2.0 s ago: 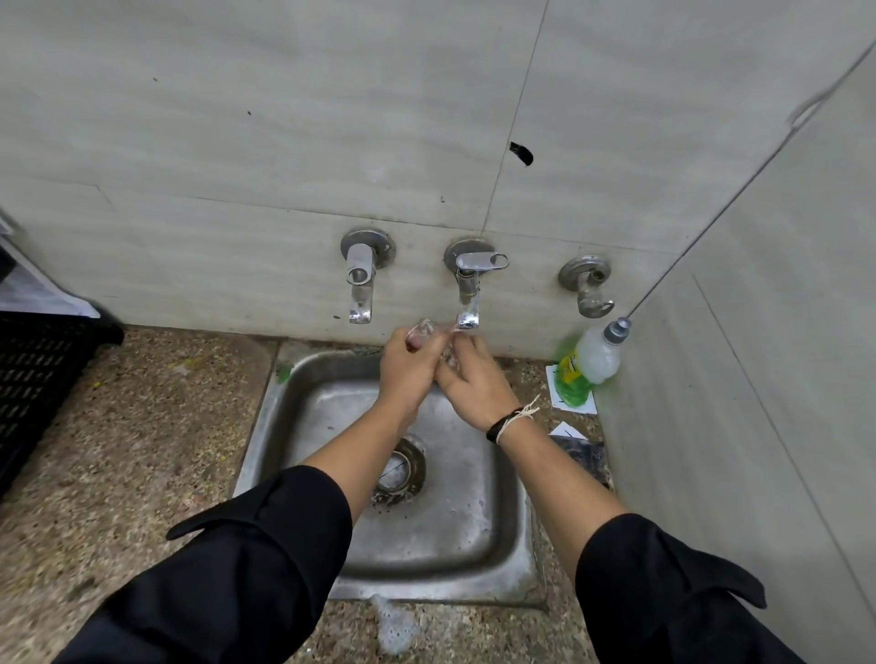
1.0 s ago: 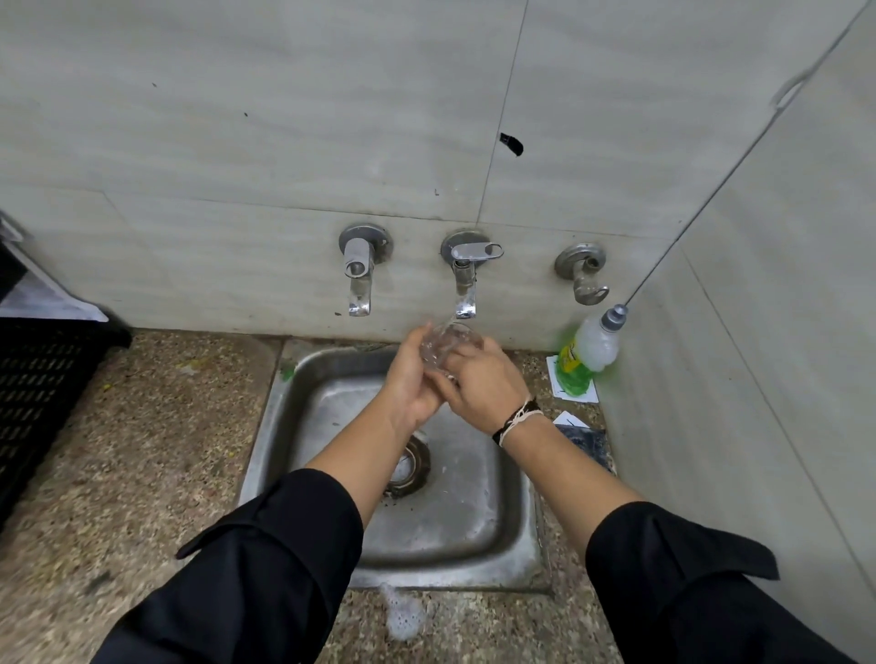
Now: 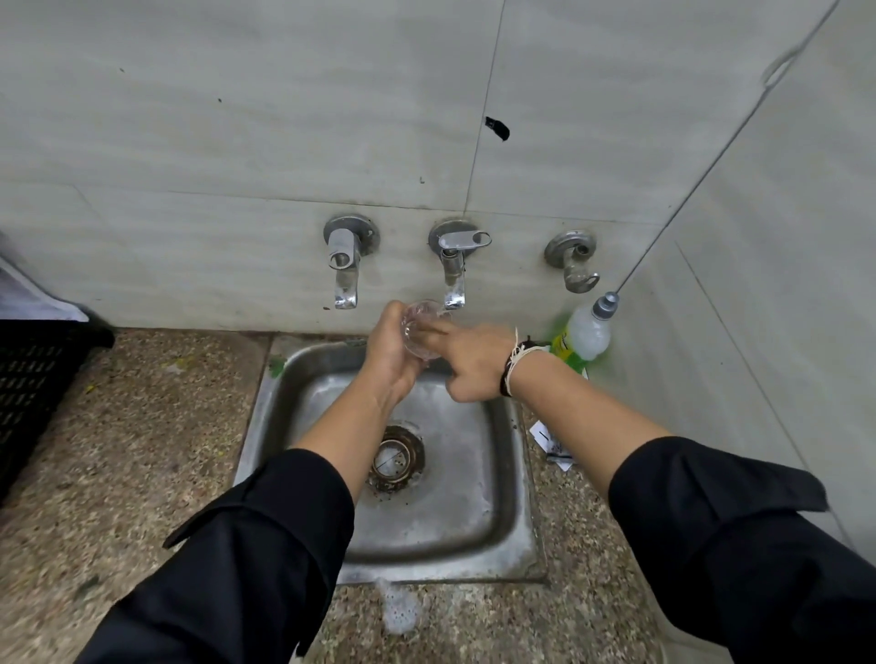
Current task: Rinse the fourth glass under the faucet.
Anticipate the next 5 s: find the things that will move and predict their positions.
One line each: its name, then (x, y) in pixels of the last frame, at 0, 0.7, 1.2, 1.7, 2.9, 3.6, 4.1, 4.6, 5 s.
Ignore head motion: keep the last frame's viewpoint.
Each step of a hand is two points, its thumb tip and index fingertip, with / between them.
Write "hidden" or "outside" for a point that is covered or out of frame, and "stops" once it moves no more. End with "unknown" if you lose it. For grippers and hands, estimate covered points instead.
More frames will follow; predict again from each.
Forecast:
clear glass cup: (424, 330) (432, 335) (432, 341) (437, 338) (451, 336) (450, 341) (451, 348) (464, 342) (440, 346)
left hand: (407, 312)/(427, 315) (417, 316)/(434, 319) (419, 320)/(428, 319) (416, 332)/(444, 328) (431, 331)/(432, 330) (432, 319)/(444, 340) (435, 318)/(434, 346) (437, 340)/(444, 330) (413, 325)/(444, 337)
right hand: (456, 384)/(421, 339) (456, 396)/(410, 336) (464, 394)/(423, 352) (453, 370)/(435, 347) (418, 346)/(457, 319) (416, 351)/(451, 316) (434, 356)/(460, 327) (457, 342)/(477, 323) (413, 366)/(429, 324)

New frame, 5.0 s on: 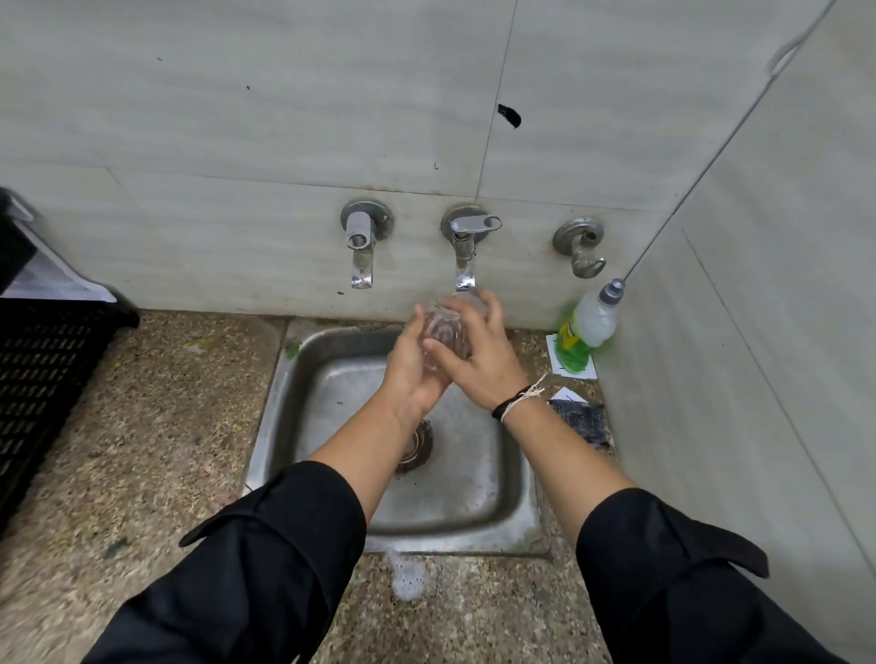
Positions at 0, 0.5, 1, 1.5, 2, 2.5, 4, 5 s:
clear glass cup: (450, 327) (449, 338) (427, 311) (443, 317) (444, 309) (442, 309) (417, 322) (436, 313)
left hand: (424, 307)/(454, 320) (446, 314)/(449, 323) (456, 319)/(425, 308) (461, 349)/(451, 295) (437, 318)/(441, 294) (440, 324)/(446, 296) (447, 342)/(433, 323) (429, 289)/(433, 298)
right hand: (425, 344)/(441, 305) (465, 303)/(465, 330) (463, 320)/(460, 300) (467, 345)/(451, 327) (424, 335)/(420, 330) (426, 346)/(409, 326) (437, 355)/(412, 323) (438, 294)/(431, 307)

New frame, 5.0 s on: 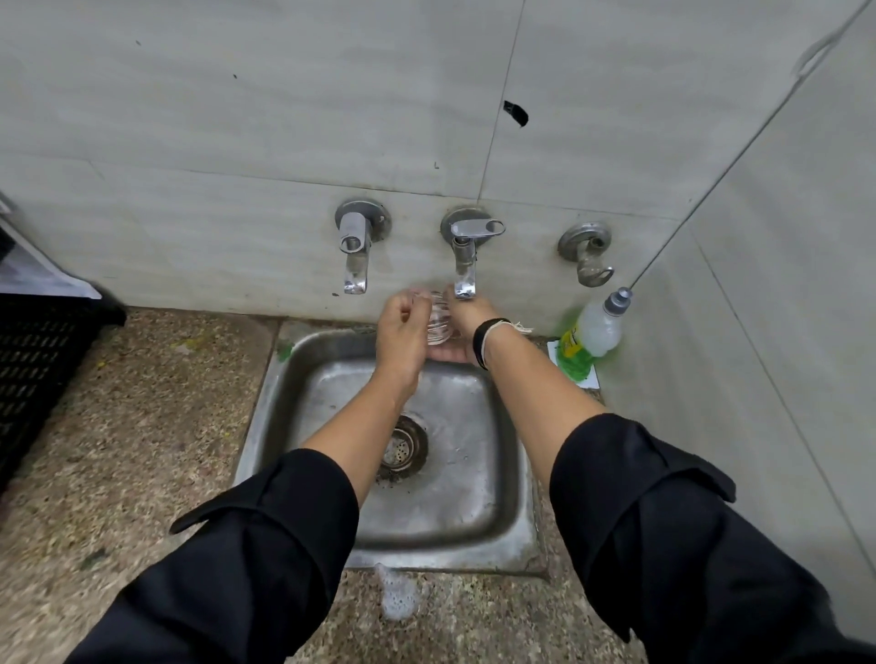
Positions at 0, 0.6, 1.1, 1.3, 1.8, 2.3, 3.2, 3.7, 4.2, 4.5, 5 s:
clear glass cup: (434, 319) (438, 322) (422, 330) (429, 330) (425, 342) (446, 331) (431, 314) (427, 337) (433, 340) (437, 330) (450, 336)
left hand: (426, 295)/(431, 304) (435, 298)/(429, 306) (421, 292)/(444, 308) (426, 290)/(441, 305) (425, 351)/(442, 319) (445, 329)/(458, 315) (437, 307)/(451, 300) (436, 327)/(443, 322) (426, 342)/(430, 331) (437, 335)/(439, 303) (443, 344)/(439, 313)
right hand: (437, 300)/(428, 313) (416, 330)/(412, 323) (427, 362)/(429, 306) (425, 364)/(432, 305) (409, 365)/(427, 323) (425, 351)/(453, 308) (448, 355)/(437, 314) (439, 305)/(439, 312) (446, 311)/(451, 341) (456, 300)/(449, 333) (482, 279)/(504, 217)

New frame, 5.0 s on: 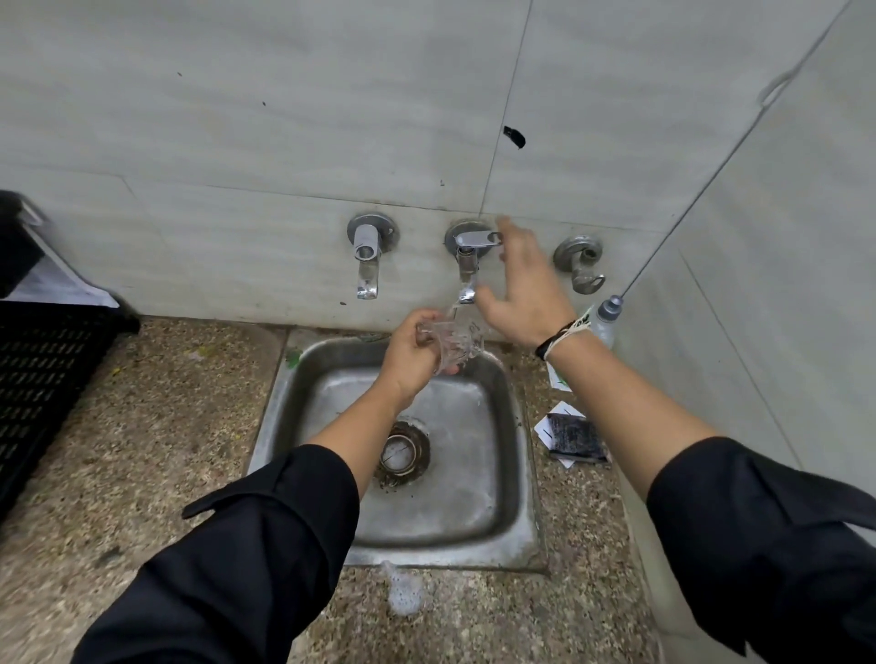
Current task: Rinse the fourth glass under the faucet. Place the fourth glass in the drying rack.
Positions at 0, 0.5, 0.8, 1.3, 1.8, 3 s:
clear glass cup: (453, 341) (454, 342) (447, 352) (426, 371) (299, 385) outside
chrome faucet lever: (479, 240) (464, 249) (466, 249) (466, 249) (466, 249) hidden
left hand: (446, 348)/(443, 319) (454, 343)/(443, 321) (437, 340)/(424, 326) (365, 342)/(371, 329) (170, 368)/(176, 355) outside
right hand: (484, 285)/(504, 229) (455, 273)/(470, 287) (449, 329)/(446, 345) (432, 339)/(456, 344) (291, 345)/(317, 329) outside

